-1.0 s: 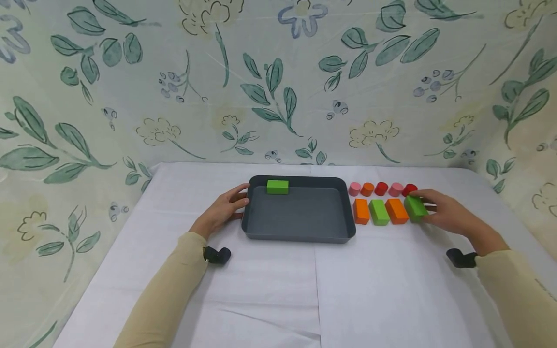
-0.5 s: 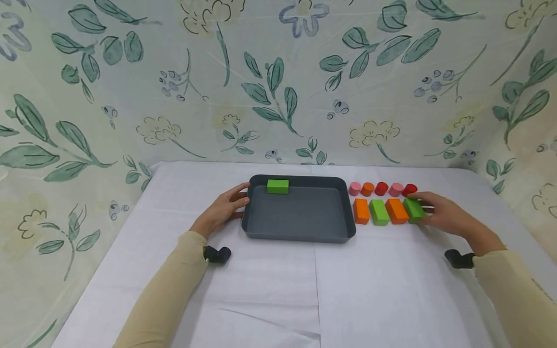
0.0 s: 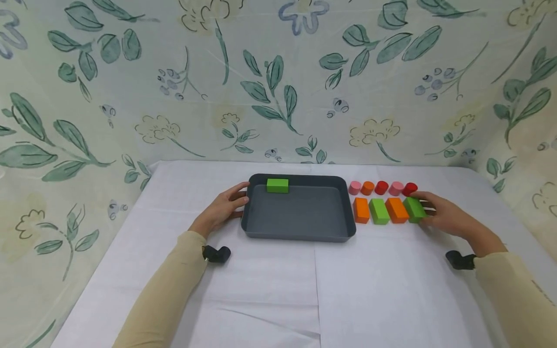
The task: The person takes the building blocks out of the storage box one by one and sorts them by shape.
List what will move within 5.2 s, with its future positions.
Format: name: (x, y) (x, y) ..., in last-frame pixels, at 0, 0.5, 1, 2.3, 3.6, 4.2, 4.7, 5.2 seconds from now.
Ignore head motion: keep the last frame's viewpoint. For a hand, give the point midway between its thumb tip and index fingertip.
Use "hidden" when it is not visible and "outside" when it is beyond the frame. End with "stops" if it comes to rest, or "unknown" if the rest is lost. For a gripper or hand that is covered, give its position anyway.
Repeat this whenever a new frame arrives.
green rectangular block: (278, 185) (278, 185) (278, 185) (276, 186) (276, 191) (295, 180) (351, 174) (426, 178)
right hand: (420, 210) (425, 198) (385, 177) (283, 189) (277, 190) (299, 178) (355, 173) (428, 180)

